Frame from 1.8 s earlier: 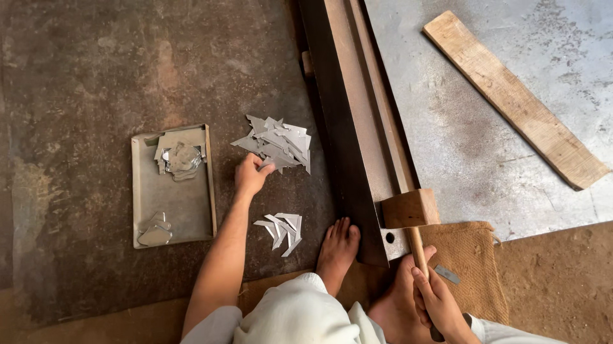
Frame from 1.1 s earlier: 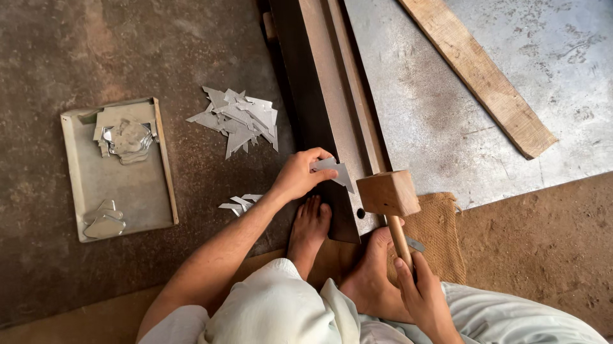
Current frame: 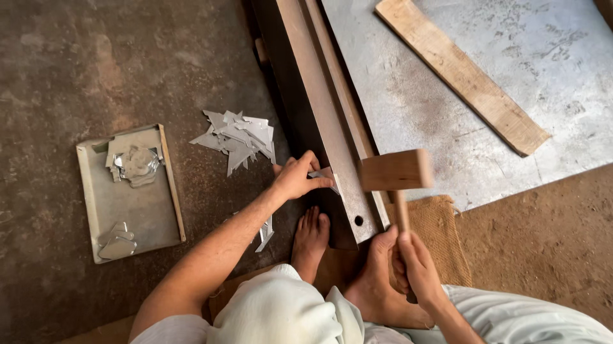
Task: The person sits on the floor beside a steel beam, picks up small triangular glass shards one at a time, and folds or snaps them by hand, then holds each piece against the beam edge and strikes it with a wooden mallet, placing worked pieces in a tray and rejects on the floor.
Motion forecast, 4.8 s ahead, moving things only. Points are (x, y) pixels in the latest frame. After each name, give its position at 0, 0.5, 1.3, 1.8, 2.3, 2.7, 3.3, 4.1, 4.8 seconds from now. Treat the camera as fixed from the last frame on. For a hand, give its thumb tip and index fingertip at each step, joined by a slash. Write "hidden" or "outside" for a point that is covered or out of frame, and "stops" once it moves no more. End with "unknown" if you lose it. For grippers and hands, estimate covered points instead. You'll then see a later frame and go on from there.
wooden mallet: (397, 184) (387, 191) (404, 181) (393, 164) (411, 192) (396, 203) (370, 186) (388, 181) (410, 206)
small silvery triangular piece: (328, 178) (329, 179) (368, 176) (347, 201) (334, 185) (333, 187) (330, 187) (328, 190) (370, 198)
left hand: (331, 186)/(315, 169) (329, 176)/(319, 168) (361, 178)/(360, 178) (345, 202)/(347, 205) (331, 186)/(332, 190) (332, 184)/(333, 189) (331, 187)/(330, 189) (329, 189)/(320, 192) (365, 184)/(366, 188)
right hand: (402, 239)/(393, 247) (403, 239)/(401, 254) (398, 227)/(396, 234) (370, 225)/(381, 224) (404, 254)/(403, 255) (397, 260)/(402, 266) (390, 239)/(389, 240) (395, 232)/(389, 243) (409, 254)/(406, 261)

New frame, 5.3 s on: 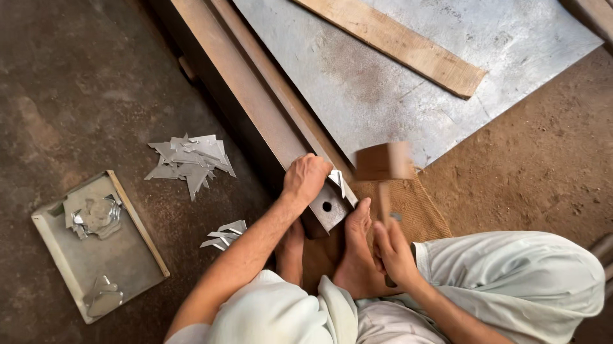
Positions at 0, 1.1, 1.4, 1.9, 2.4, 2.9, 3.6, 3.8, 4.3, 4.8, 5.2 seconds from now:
wooden mallet: (383, 174) (341, 181) (337, 187) (360, 183) (349, 181) (383, 155) (396, 156) (391, 161) (364, 157) (337, 159) (352, 177)
small silvery triangular piece: hidden (193, 178) (254, 174) (288, 179) (284, 178) (287, 177) (324, 151) (322, 165) (323, 174) (296, 188) (290, 178)
left hand: (322, 168)/(325, 170) (194, 176)/(182, 181) (238, 178)/(233, 172) (287, 179)/(282, 173) (289, 178)/(281, 172) (290, 181)/(274, 173) (312, 158)/(312, 155) (311, 161)/(311, 164) (322, 173)/(324, 168) (296, 191)/(300, 194) (288, 180)/(291, 181)
right hand: (381, 225)/(380, 235) (356, 228)/(362, 236) (354, 233)/(361, 236) (366, 243)/(363, 239) (359, 231)/(359, 233) (373, 206)/(372, 222) (393, 209)/(393, 222) (368, 207)/(369, 217) (360, 209)/(365, 208) (336, 219)/(344, 219) (366, 234)/(367, 233)

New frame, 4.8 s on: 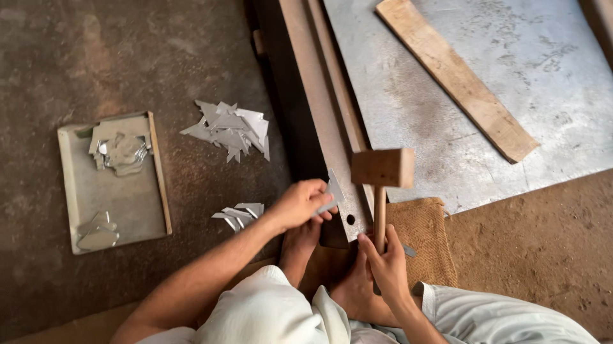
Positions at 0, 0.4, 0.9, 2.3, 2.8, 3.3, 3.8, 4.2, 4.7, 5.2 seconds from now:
wooden mallet: (381, 181) (394, 202) (397, 184) (421, 214) (422, 204) (392, 214) (452, 289) outside (381, 233) (406, 218)
small silvery triangular piece: (331, 194) (327, 182) (325, 181) (353, 191) (359, 192) (358, 194) (229, 200) (219, 210) (207, 221) (207, 221)
left hand: (332, 197)/(333, 201) (325, 184)/(325, 185) (324, 184)/(323, 184) (350, 192)/(348, 186) (363, 192)/(366, 188) (362, 191)/(364, 187) (237, 217)/(230, 212) (207, 238)/(209, 232) (227, 177)/(221, 163) (261, 145)/(246, 119)
right hand: (361, 238)/(368, 240) (391, 263)/(390, 261) (386, 240)/(384, 243) (419, 268)/(418, 273) (399, 247)/(390, 254) (388, 255)/(381, 258) outside outside (384, 270)/(389, 258) (404, 269)/(407, 252)

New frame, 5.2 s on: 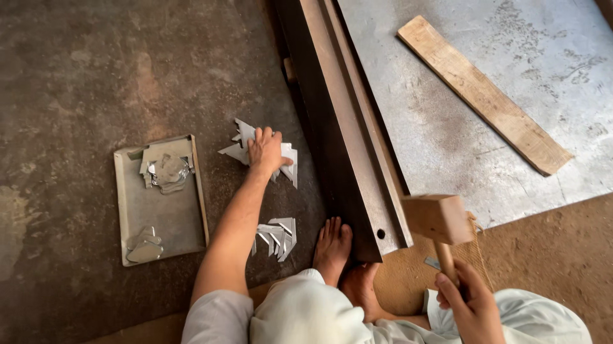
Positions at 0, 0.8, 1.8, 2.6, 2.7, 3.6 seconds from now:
wooden mallet: (439, 231) (402, 238) (440, 216) (426, 227) (442, 235) (446, 191)
small silvery triangular piece: (270, 156) (355, 198) (354, 198) (361, 187) (390, 176) (405, 223)
left hand: (292, 162)/(279, 138) (355, 194)/(350, 184) (355, 197)/(350, 186) (363, 185)/(354, 180) (379, 184)/(372, 180) (407, 223)/(404, 216)
right hand: (440, 283)/(442, 265) (413, 294)/(419, 306) (427, 271)/(423, 284) (431, 275)/(430, 292) (439, 287)/(436, 299) (416, 251)/(427, 246)

